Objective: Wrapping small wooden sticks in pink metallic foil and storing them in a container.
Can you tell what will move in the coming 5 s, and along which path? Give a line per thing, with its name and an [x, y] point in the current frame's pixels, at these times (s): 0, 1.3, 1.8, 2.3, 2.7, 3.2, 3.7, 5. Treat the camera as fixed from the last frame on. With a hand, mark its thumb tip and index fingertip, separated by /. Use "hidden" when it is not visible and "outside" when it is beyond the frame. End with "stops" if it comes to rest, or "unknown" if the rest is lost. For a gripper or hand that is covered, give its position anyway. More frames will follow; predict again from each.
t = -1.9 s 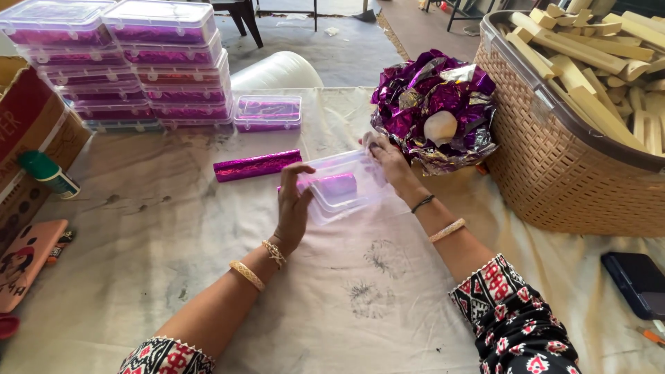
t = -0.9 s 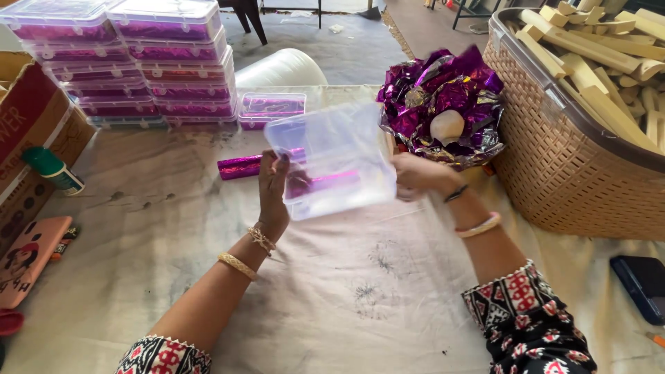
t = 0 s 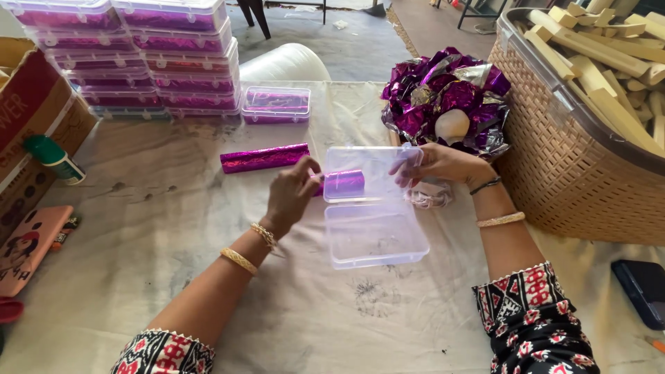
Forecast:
clear plastic hinged box: [374, 213] [390, 188] [351, 178] stops
pink foil-wrapped stick: [332, 184] [302, 164] [351, 180] [352, 190] [352, 187] [350, 189] [351, 190] [343, 183]
left hand: [320, 171]/[318, 177] [287, 175]/[288, 146] [322, 187]/[329, 163] [336, 199]/[335, 177] [335, 197]/[332, 175] [334, 197]/[330, 174] [331, 202]/[331, 180] [276, 155]/[265, 143]
right hand: [407, 174]/[392, 173] [419, 153]/[416, 153] [384, 146]/[387, 145] [379, 149]/[382, 146] [375, 140]/[397, 123] [375, 197]/[368, 176] [375, 194]/[373, 179] [371, 188]/[368, 171]

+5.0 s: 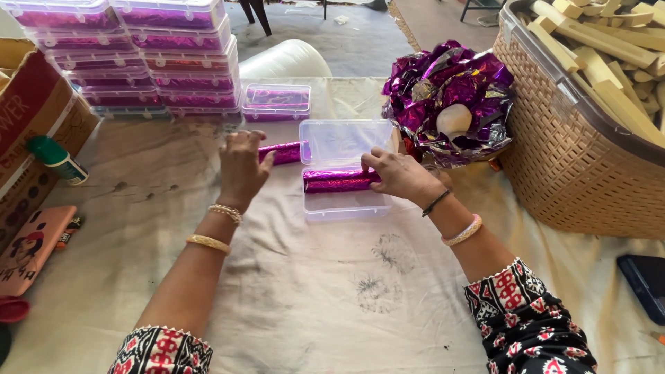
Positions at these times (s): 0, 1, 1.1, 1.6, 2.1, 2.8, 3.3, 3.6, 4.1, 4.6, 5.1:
clear plastic hinged box: [346, 175] [354, 188] [363, 188] [349, 183] [330, 163] stops
pink foil-wrapped stick: [342, 181] [343, 166] stops
pink foil-wrapped stick: [270, 155] [282, 165] [291, 174] [335, 172] [346, 176] [355, 178] [353, 181] [354, 182] [349, 188] stops
left hand: [275, 153]/[265, 141] [268, 176]/[270, 173] [273, 179]/[277, 176] [309, 188]/[316, 181] [337, 185]/[332, 186] [347, 193]/[337, 183] [346, 198]/[343, 173] [344, 197]/[343, 170] [325, 202]/[327, 200] [325, 205]/[323, 197] [322, 204]/[327, 193]
right hand: [372, 186]/[369, 168] [369, 160]/[375, 157] [371, 155]/[374, 156] [391, 214]/[368, 180] [383, 183]/[374, 169] [374, 179]/[364, 159] [370, 184]/[362, 164] [363, 185]/[353, 172] [363, 186]/[355, 175] [364, 185]/[355, 173] [351, 190]/[342, 177]

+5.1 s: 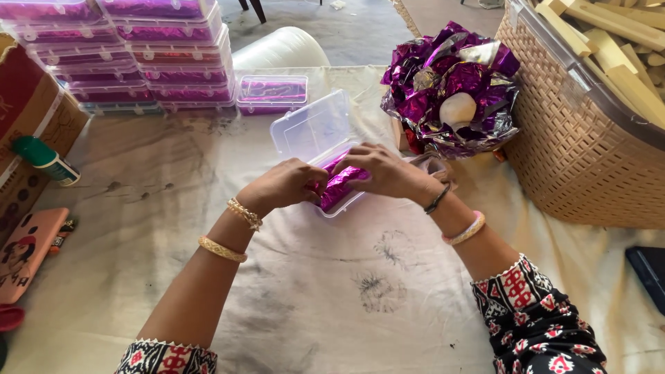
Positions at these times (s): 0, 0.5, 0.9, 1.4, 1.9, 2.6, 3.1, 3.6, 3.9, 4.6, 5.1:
clear plastic hinged box: [325, 155] [326, 155] [323, 152] [322, 149] [322, 150] [320, 149] [322, 151] [334, 175] [336, 174] [338, 173] [332, 174]
left hand: [319, 200]/[323, 188] [321, 211]/[313, 199] [296, 181]/[294, 171] [297, 190]/[318, 172] [297, 189]/[312, 172] [297, 185]/[301, 175] [294, 156]/[280, 134] [323, 192]/[318, 181] [329, 217]/[322, 189] [321, 216]/[323, 184] [308, 221]/[325, 172]
right hand: [348, 186]/[338, 172] [366, 157]/[363, 154] [364, 158]/[360, 157] [366, 158]/[360, 158] [368, 159]/[358, 161] [368, 166]/[365, 162] [369, 158]/[364, 157] [385, 142]/[381, 148] [369, 168]/[369, 160] [366, 194]/[366, 167] [363, 162]/[362, 154]

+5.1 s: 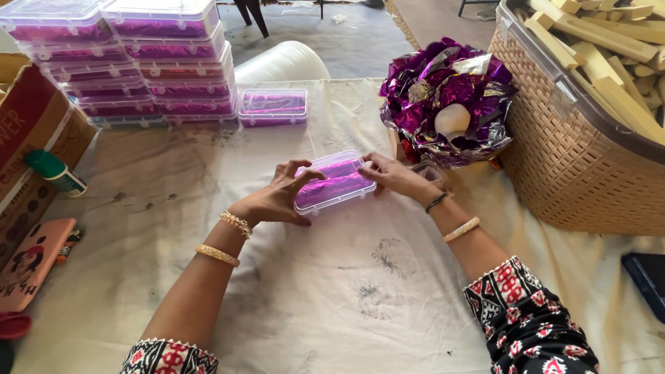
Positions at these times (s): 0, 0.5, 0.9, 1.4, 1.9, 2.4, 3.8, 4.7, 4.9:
clear plastic hinged box: [331, 182] [327, 168] [327, 168] [344, 129] [293, 91] [275, 90] [267, 91] stops
pink foil-wrapped stick: [330, 173] [330, 173] [320, 153] [326, 115] hidden hidden hidden hidden hidden
pink foil-wrapped stick: [335, 188] [335, 188] [324, 166] [323, 126] hidden hidden hidden hidden hidden
slotted wooden stick: hidden hidden hidden hidden hidden hidden hidden outside [599, 45]
left hand: [309, 228]/[325, 179] [317, 201]/[312, 177] [313, 188]/[312, 171] [293, 164]/[288, 161] [298, 175]/[295, 167] [296, 176]/[292, 167] [291, 181]/[290, 172] [296, 180]/[295, 169] [331, 180]/[328, 162]
right hand: [362, 169]/[362, 162] [357, 170]/[362, 158] [358, 167]/[362, 153] [378, 134]/[379, 124] [320, 93]/[331, 83] [307, 97]/[310, 83] [602, 87]/[609, 92] outside [611, 16]/outside

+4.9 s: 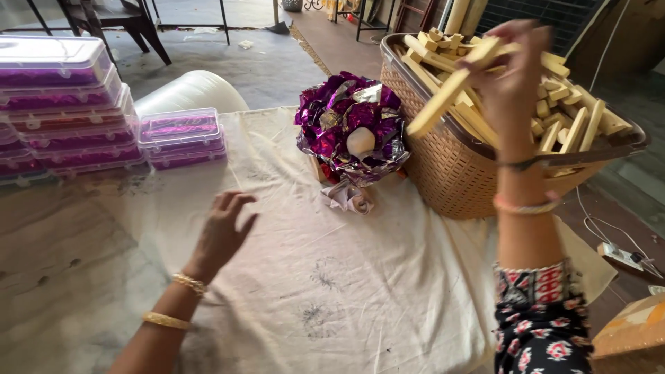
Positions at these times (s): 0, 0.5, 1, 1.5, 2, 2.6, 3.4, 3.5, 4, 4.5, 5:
slotted wooden stick: [453, 87] [267, 216] [270, 225] [271, 227] [276, 231] [267, 224] stops
slotted wooden stick: hidden hidden hidden hidden hidden hidden hidden hidden [547, 101] [334, 186] [289, 200]
small pale pink cloth: [348, 196] [348, 196] [316, 197] [290, 204] [278, 217] [288, 208] [298, 197] [297, 197] [294, 199] [302, 195] [311, 190]
left hand: [258, 218]/[252, 200] [278, 233]/[273, 215] [275, 239]/[270, 220] [274, 240]/[259, 212] [273, 241]/[269, 222] [332, 182]/[330, 169] [517, 159]/[520, 156] [513, 159]/[509, 156] [510, 108]/[512, 102] [309, 199]/[309, 195] [266, 210]/[273, 209]
right hand: [459, 62]/[488, 40] [305, 176]/[310, 169] [311, 198]/[314, 189] [302, 210]/[283, 205] [281, 220]/[280, 213] [299, 209]/[301, 201] [304, 206]/[309, 203] [304, 206]/[309, 202] [307, 200]/[311, 194] [296, 203]/[295, 193] [316, 179]/[310, 174]

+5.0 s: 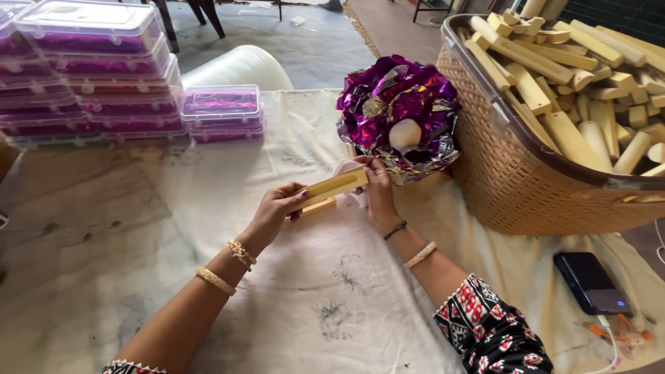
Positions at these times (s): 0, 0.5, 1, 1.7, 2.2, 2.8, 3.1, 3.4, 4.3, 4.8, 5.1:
slotted wooden stick: [332, 187] [334, 199] [317, 196] [295, 192] stops
slotted wooden stick: outside outside outside outside outside outside outside [644, 132] [509, 101] [396, 230] [414, 215]
small pale pink cloth: [353, 179] [337, 185] [319, 204] [340, 197] [326, 212] [354, 223] [354, 222] [355, 223] [356, 221] [351, 224] [349, 225]
left hand: [305, 193]/[312, 193] [304, 193]/[310, 202] [319, 206]/[316, 199] [271, 189]/[267, 189] [322, 211]/[321, 186] [330, 233]/[339, 227] [330, 232]/[338, 227] [331, 233]/[338, 228] [335, 239]/[337, 229] [332, 227]/[328, 224] [330, 227]/[327, 224]
right hand: [359, 167]/[353, 162] [316, 211]/[315, 205] [322, 196]/[321, 190] [342, 198]/[344, 196] [328, 185]/[319, 175] outside outside [653, 94]/[663, 87] [540, 47]/[548, 37] [396, 196]/[397, 184] [406, 187]/[406, 177]

